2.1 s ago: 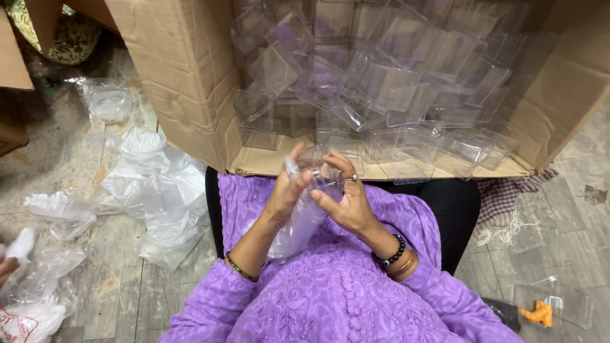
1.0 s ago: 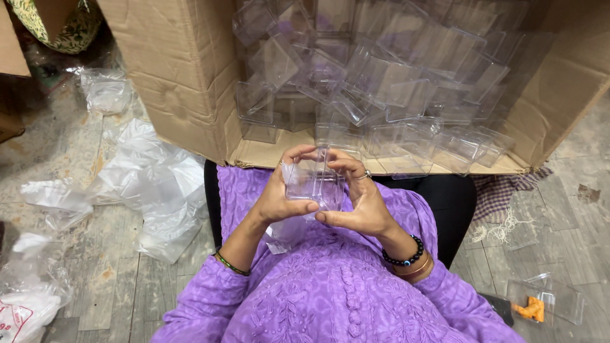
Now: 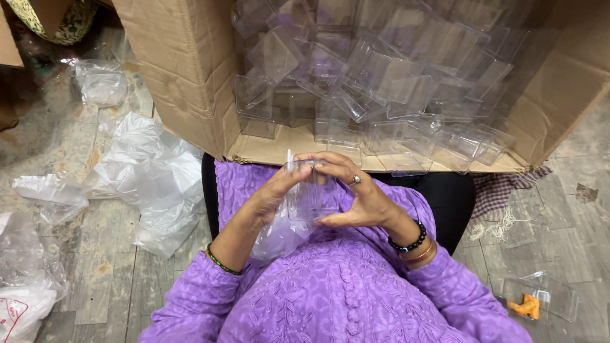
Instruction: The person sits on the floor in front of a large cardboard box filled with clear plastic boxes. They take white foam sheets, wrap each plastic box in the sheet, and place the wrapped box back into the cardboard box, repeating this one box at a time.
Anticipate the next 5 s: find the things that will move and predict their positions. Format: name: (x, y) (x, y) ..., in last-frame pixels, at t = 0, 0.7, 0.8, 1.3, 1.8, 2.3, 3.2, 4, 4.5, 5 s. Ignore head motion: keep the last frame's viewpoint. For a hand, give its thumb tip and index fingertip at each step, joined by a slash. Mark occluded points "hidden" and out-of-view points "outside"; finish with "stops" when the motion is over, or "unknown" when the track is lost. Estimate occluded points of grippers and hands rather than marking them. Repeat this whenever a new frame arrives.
bunch of thin clear plastic bags: (283, 227) (294, 203) (302, 198) (307, 201) (313, 207) (300, 218) (259, 230) (212, 289) (201, 214) (191, 248)
clear plastic box: (313, 191) (343, 153) (343, 150) (353, 144) (353, 144) (353, 144) (262, 166) (218, 213) (173, 151) (164, 157)
left hand: (304, 168)/(321, 159) (297, 140)/(311, 142) (298, 134)/(316, 135) (320, 160)/(320, 148) (319, 163)/(320, 170) (295, 188)/(302, 189) (223, 164)/(239, 160) (204, 220)/(212, 209) (153, 150)/(170, 166) (164, 178)/(168, 178)
right hand: (320, 226)/(316, 171) (341, 170)/(353, 139) (340, 169)/(349, 137) (347, 157)/(344, 153) (344, 166)/(342, 162) (360, 206)/(355, 200) (295, 153)/(297, 164) (253, 205)/(254, 200) outside unknown

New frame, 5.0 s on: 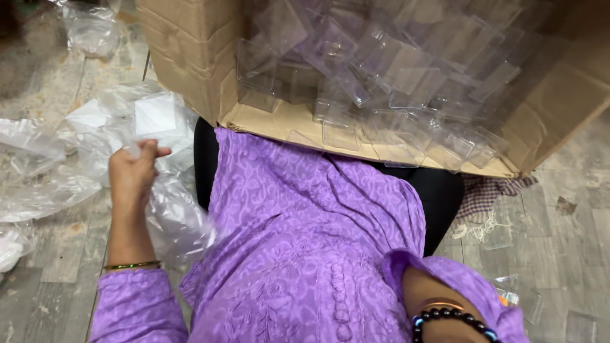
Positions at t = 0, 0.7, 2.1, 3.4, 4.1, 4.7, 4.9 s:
bunch of thin clear plastic bags: (176, 217) (254, 211) (279, 188) (288, 199) (295, 182) (232, 198) (211, 231)
clear plastic box: hidden (390, 45) (342, 135) (347, 133) (341, 139) (268, 138) (218, 161)
left hand: (154, 142)/(158, 143) (278, 133)/(291, 141) (299, 119)/(313, 127) (326, 153)/(315, 165) (311, 146)/(316, 133) (235, 137)/(243, 124) (189, 155)/(202, 148)

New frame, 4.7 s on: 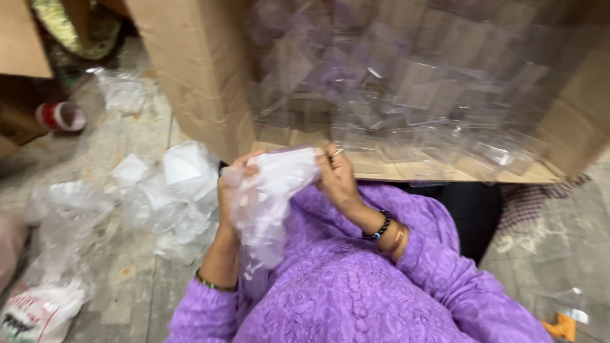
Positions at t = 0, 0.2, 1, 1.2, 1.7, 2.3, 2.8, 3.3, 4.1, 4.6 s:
bunch of thin clear plastic bags: (259, 229) (245, 261) (206, 282) (193, 291) (199, 195) (261, 164) (259, 198) (289, 200) (298, 223) (298, 225)
clear plastic box: (286, 170) (242, 195) (166, 206) (163, 231) stops
clear plastic box: hidden hidden hidden hidden hidden (364, 185) (322, 188) (326, 184) (324, 197) (326, 186)
left hand: (256, 170)/(262, 156) (217, 190)/(228, 181) (158, 225)/(174, 228) (155, 230)/(173, 253) (260, 154)/(260, 145) (343, 158)/(323, 147) (314, 186)/(299, 159) (315, 190)/(314, 151) (316, 172)/(332, 170) (334, 211)/(320, 158)
right hand: (320, 156)/(321, 165) (274, 178)/(279, 187) (300, 191)/(304, 177) (320, 195)/(327, 178) (323, 206)/(324, 192) (358, 202)/(377, 162) (328, 206)/(337, 158) (330, 209)/(341, 163) (335, 232)/(336, 179) (340, 222)/(344, 176)

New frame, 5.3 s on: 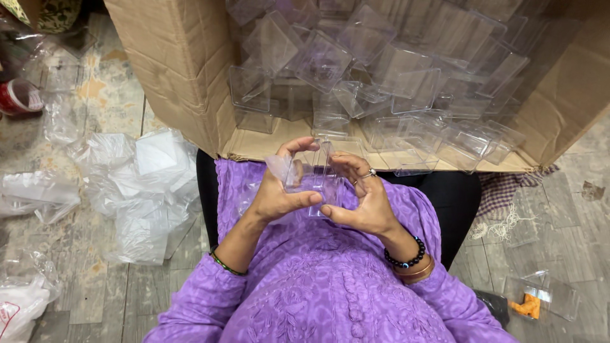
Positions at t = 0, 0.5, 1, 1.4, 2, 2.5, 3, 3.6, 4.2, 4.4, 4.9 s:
bunch of thin clear plastic bags: (259, 191) (264, 199) (286, 228) (275, 224) (294, 208) (307, 184) (318, 203) (317, 208) (309, 215) (300, 188) (259, 209)
clear plastic box: (313, 177) (314, 179) (320, 189) (346, 151) (343, 165) (342, 142) (338, 131) (338, 131) (338, 131) (330, 151) (281, 165)
left hand: (318, 201)/(307, 141) (324, 205)/(313, 144) (302, 157)/(324, 165) (291, 164)/(294, 163) (338, 163)/(332, 141) (301, 119)/(316, 119) (295, 124)/(314, 122) (322, 155)/(320, 151) (295, 168)/(302, 180) (310, 132)/(312, 132) (258, 145)/(266, 153)
right hand: (326, 210)/(335, 160) (325, 211)/(335, 160) (325, 215)/(327, 171) (347, 156)/(363, 130) (358, 171)/(364, 148) (349, 145)/(363, 142) (326, 167)/(333, 159) (346, 152)/(341, 151) (355, 178)/(355, 177) (366, 149)/(366, 151) (315, 154)/(314, 163)

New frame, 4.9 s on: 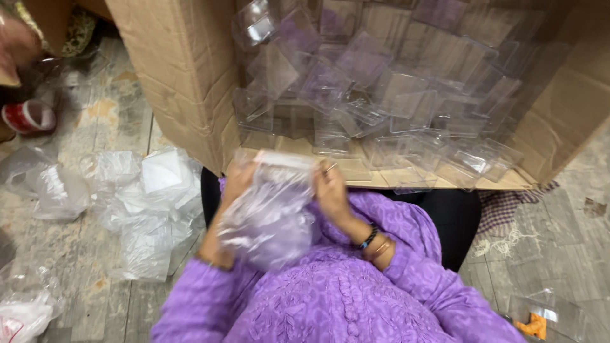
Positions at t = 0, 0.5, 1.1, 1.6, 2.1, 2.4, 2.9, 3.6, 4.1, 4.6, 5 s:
bunch of thin clear plastic bags: (262, 224) (244, 312) (186, 265) (231, 227) (296, 225) (278, 211) (275, 236) (245, 222) (270, 234) (273, 240) (270, 243)
clear plastic box: (284, 181) (271, 276) (159, 204) (142, 209) stops
clear plastic box: hidden hidden hidden (320, 91) (351, 161) (355, 171) (317, 188) (286, 166) (319, 169) (318, 178) (313, 186)
left hand: (262, 161)/(269, 168) (263, 236)/(279, 236) (152, 204)/(140, 225) (260, 170)/(259, 165) (330, 163)/(309, 125) (298, 136)/(305, 136) (277, 174)/(322, 176) (240, 164)/(274, 145) (302, 172)/(303, 142) (314, 198)/(307, 156) (310, 182)/(313, 159)
right hand: (317, 170)/(316, 178) (256, 217)/(260, 228) (324, 139)/(332, 128) (317, 119)/(350, 64) (352, 181)/(376, 137) (345, 187)/(363, 144) (311, 213)/(335, 168) (342, 184)/(345, 178) (319, 187)/(333, 155) (318, 204)/(333, 162) (318, 205)/(328, 168)

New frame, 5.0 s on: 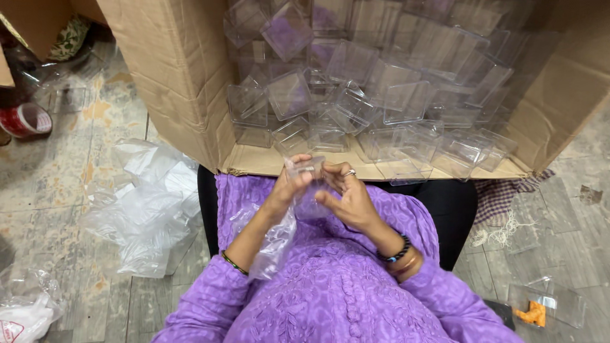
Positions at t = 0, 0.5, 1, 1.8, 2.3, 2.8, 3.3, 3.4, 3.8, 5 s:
bunch of thin clear plastic bags: (270, 240) (266, 235) (273, 220) (276, 227) (293, 192) (305, 186) (307, 200) (308, 200) (310, 189) (317, 193)
clear plastic box: (310, 181) (334, 167) (323, 166) (329, 163) (339, 151) (338, 145) (338, 145) (338, 145) (338, 145) (337, 161)
left hand: (308, 178)/(310, 155) (305, 173)/(313, 181) (318, 176)/(310, 143) (316, 165)/(310, 158) (291, 130)/(309, 128) (278, 135)/(298, 133) (317, 162)/(319, 163) (317, 162)/(314, 171) (322, 168)/(324, 162) (310, 154)/(312, 155)
right hand: (316, 201)/(325, 164) (331, 196)/(345, 161) (327, 188)/(335, 149) (331, 177)/(354, 141) (342, 159)/(361, 156) (311, 190)/(320, 185) (339, 165)/(336, 161) (338, 167)/(336, 163) (338, 167)/(335, 163) (365, 158)/(366, 157)

